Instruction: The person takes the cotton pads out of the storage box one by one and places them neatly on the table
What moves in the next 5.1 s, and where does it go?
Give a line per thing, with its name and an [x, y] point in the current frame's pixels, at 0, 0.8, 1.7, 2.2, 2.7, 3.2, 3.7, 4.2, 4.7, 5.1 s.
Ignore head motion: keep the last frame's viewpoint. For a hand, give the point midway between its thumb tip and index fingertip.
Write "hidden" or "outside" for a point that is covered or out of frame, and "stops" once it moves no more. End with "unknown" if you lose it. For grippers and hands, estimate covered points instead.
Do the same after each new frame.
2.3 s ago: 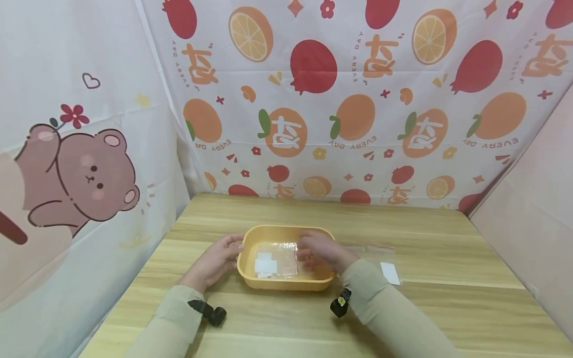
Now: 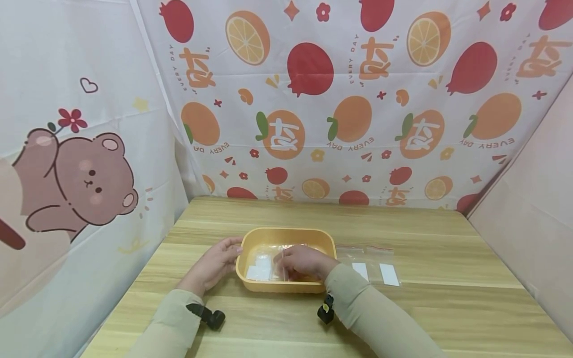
clear zip bag with white cotton pad: [269, 265] [283, 261] [309, 244] [333, 239] [359, 244] [380, 251] [395, 261] [411, 270] [420, 272] [417, 269]
right hand: [261, 269] [267, 250] [291, 230] [315, 225] [341, 226] [360, 234] [377, 245] [390, 256] stops

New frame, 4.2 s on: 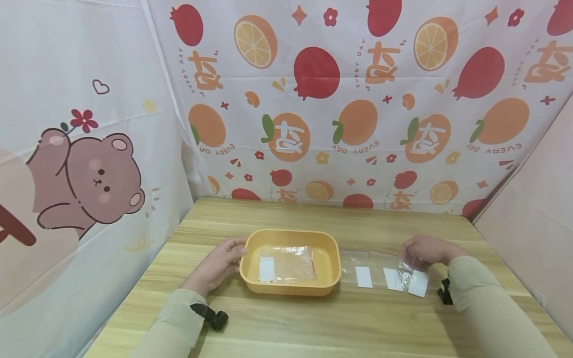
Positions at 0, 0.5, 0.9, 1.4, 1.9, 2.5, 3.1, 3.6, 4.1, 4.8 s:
right hand: [394, 260] [398, 263] [396, 262] [391, 253] [384, 245] [353, 243] [332, 239] [315, 239] [303, 242] [291, 245]

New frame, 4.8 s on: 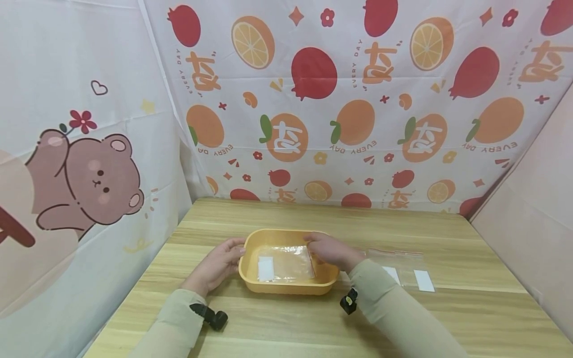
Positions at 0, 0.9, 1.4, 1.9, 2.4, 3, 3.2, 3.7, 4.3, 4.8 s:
right hand: [290, 244] [288, 243] [285, 246] [285, 246] [285, 246] [282, 253] [280, 255] [275, 260] [273, 269] [271, 266]

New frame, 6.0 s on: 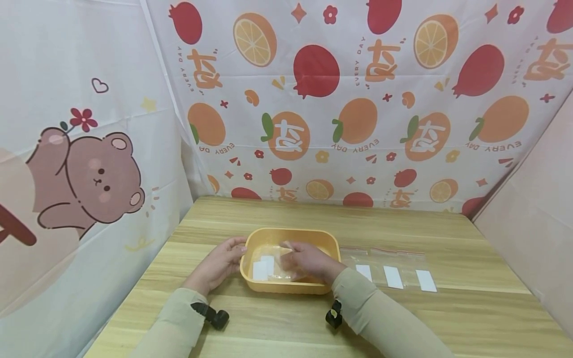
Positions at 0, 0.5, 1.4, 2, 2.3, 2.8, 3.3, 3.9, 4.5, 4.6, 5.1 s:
clear zip bag with white cotton pad: [277, 265] [278, 263] [285, 262] [297, 259] [303, 258] [314, 254] [329, 246] [353, 243] [378, 252] [383, 252] [399, 259]
right hand: [265, 251] [269, 246] [276, 245] [288, 239] [293, 238] [306, 231] [323, 224] [346, 221] [368, 225] [372, 226] [386, 232]

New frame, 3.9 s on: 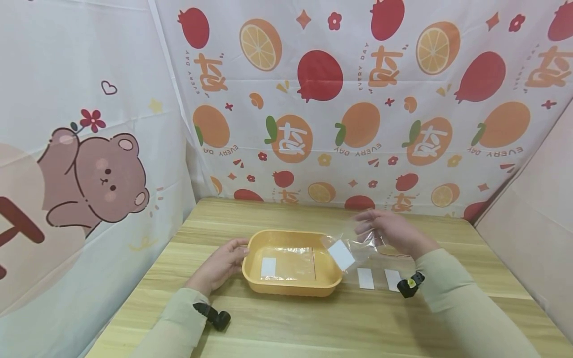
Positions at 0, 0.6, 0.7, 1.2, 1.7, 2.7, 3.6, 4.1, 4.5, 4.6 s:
clear zip bag with white cotton pad: [355, 246] [380, 254] [385, 254] [401, 262] [420, 273] [457, 296] [454, 290] stops
right hand: [348, 223] [369, 228] [374, 229] [387, 235] [402, 247] [432, 270] [425, 264] [425, 258] [425, 269] [425, 269]

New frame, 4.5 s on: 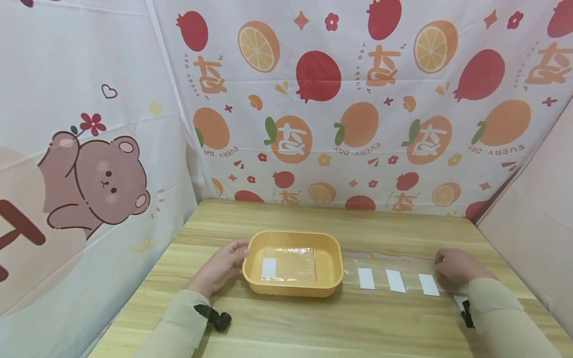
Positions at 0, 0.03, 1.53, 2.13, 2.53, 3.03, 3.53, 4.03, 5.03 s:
right hand: [426, 268] [426, 268] [382, 243] [357, 236] [341, 239] [324, 244] [307, 245] [295, 241] [290, 247]

